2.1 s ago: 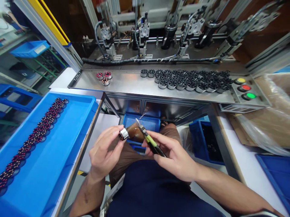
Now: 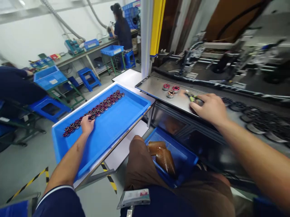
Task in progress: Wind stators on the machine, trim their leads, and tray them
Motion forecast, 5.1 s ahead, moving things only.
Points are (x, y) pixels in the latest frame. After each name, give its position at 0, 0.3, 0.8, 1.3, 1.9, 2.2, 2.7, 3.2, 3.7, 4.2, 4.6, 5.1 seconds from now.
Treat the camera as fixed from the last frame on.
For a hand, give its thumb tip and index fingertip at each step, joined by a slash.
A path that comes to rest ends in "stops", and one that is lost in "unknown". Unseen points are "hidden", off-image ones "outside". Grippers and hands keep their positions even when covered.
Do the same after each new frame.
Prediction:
copper-wound stator: (171, 94) (171, 94) (167, 91) (201, 150) (264, 198) (233, 172) (234, 184) (247, 190) (239, 187) (226, 181) (227, 182) (224, 175)
left hand: (95, 115)/(93, 115) (123, 103)/(118, 100) (173, 96)/(171, 84) (190, 152)/(190, 128) (237, 190)/(272, 170) (222, 180)/(232, 146) (234, 198)/(229, 153) (226, 193)/(240, 163) (235, 194)/(236, 171) (218, 182)/(237, 173) (217, 180)/(230, 171) (213, 174)/(220, 160)
right hand: (190, 102)/(192, 96) (191, 101)/(192, 94) (205, 92)/(202, 87) (216, 162)/(203, 152) outside/(220, 204) outside/(224, 205) (255, 216)/(239, 216) (285, 210)/(256, 200) (272, 208)/(254, 201) (261, 191)/(244, 184) (254, 176)/(243, 182) (261, 192)/(242, 191)

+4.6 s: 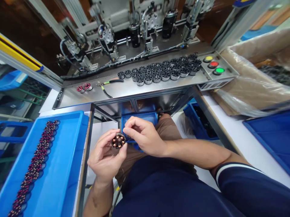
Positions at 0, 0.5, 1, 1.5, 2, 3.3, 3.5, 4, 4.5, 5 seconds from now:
copper-wound stator: (118, 141) (115, 139) (120, 139) (120, 140) (122, 140) (124, 136) (125, 134) (124, 134) (125, 132) (126, 135)
left hand: (124, 141)/(116, 133) (121, 139)/(111, 130) (126, 139)/(118, 129) (127, 141)/(121, 128) (129, 142)/(123, 128) (134, 146)/(118, 126) (124, 142)/(123, 128) (111, 147)/(112, 139) (126, 142)/(122, 130) (132, 141)/(118, 131)
right hand: (122, 127)/(127, 132) (124, 135)/(128, 138) (128, 134)/(131, 137) (129, 136)/(131, 139) (131, 147)/(127, 135) (132, 133)/(132, 138) (133, 130)/(133, 135) (130, 125)/(131, 132) (131, 130)/(133, 135) (129, 126)/(135, 134)

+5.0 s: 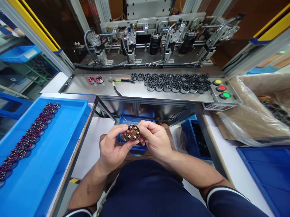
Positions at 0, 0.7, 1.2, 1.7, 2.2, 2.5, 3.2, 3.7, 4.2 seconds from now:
copper-wound stator: (132, 133) (133, 135) (136, 133) (135, 133) (126, 145) (123, 134) (125, 125) (130, 125) (130, 129)
left hand: (135, 140)/(126, 127) (132, 144)/(128, 136) (135, 138)/(137, 130) (133, 137)/(132, 129) (100, 134)/(122, 127) (115, 144)/(127, 131) (120, 132)/(118, 123) (125, 128)/(131, 123) (132, 137)/(125, 125)
right hand: (139, 125)/(140, 134) (140, 127)/(141, 134) (142, 136)/(142, 137) (140, 137)/(138, 135) (132, 135)/(128, 142) (134, 132)/(129, 139) (134, 122)/(136, 128) (138, 123)/(138, 129) (138, 122)/(140, 130)

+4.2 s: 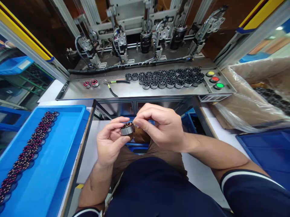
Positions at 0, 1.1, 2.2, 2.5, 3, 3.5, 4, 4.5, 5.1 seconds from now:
green and black wire cutters: (112, 84) (112, 84) (112, 84) (112, 84) (110, 86) (114, 82) (141, 138) (135, 145) (137, 144)
copper-wound stator: (128, 128) (130, 131) (128, 133) (125, 136) (98, 133) (99, 132) (106, 130) (111, 131) (112, 133)
left hand: (131, 136)/(123, 125) (134, 137)/(127, 122) (131, 138)/(130, 127) (126, 142)/(125, 131) (99, 135)/(94, 129) (96, 133)/(93, 128) (112, 135)/(104, 123) (116, 135)/(109, 123) (113, 134)/(110, 127)
right hand: (134, 121)/(137, 128) (134, 136)/(130, 124) (139, 139)/(137, 124) (126, 126)/(131, 130) (107, 94)/(109, 80) (111, 84)/(113, 86) (139, 149)/(131, 132) (136, 153)/(125, 136) (139, 150)/(127, 134)

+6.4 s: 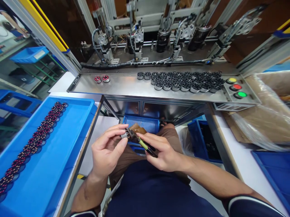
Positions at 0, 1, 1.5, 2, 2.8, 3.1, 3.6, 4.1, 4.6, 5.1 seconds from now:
green and black wire cutters: (143, 144) (151, 149) (146, 148) (147, 143) (136, 99) (122, 80) (120, 81) stops
copper-wound stator: (125, 134) (124, 131) (124, 132) (125, 133) (111, 132) (89, 146) (29, 164) hidden hidden hidden
red-wound stator: (98, 80) (98, 80) (98, 80) (98, 80) (98, 80) (98, 80) (98, 80) (98, 80) (98, 80) (92, 79)
left hand: (126, 138)/(126, 133) (126, 137)/(118, 128) (123, 136)/(116, 128) (123, 136)/(118, 128) (111, 136)/(107, 128) (85, 151)/(83, 139) (34, 154)/(32, 156) (41, 134)/(31, 134) (98, 82)/(91, 71) (97, 80)/(87, 70)
right hand: (145, 149)/(135, 133) (157, 167)/(139, 141) (152, 164)/(134, 140) (151, 153)/(136, 137) (137, 109)/(130, 94) (122, 85)/(122, 79) (120, 84)/(124, 81) stops

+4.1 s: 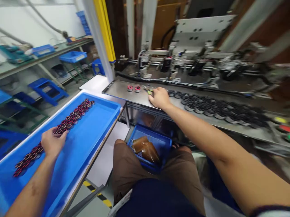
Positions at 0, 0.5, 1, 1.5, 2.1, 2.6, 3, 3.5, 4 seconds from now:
green and black wire cutters: (150, 92) (152, 94) (152, 93) (159, 95) stops
red-wound stator: (130, 89) (130, 89) (128, 87) (142, 132) (168, 147) (170, 144) (166, 140) (170, 153) (169, 140)
left hand: (76, 123)/(69, 121) (131, 90)/(128, 80) (133, 89)/(126, 79) (146, 137)/(137, 118) (167, 153)/(170, 134) (168, 147)/(173, 131) (171, 148)/(163, 121) (176, 157)/(164, 126) (178, 149)/(162, 120)
right hand: (151, 95)/(154, 93) (151, 95)/(154, 93) (151, 96)/(154, 93) (156, 115)/(154, 115) (186, 171)/(172, 159) (178, 163)/(172, 158) (184, 171)/(176, 165) (186, 149)/(182, 155) (191, 152)/(185, 154)

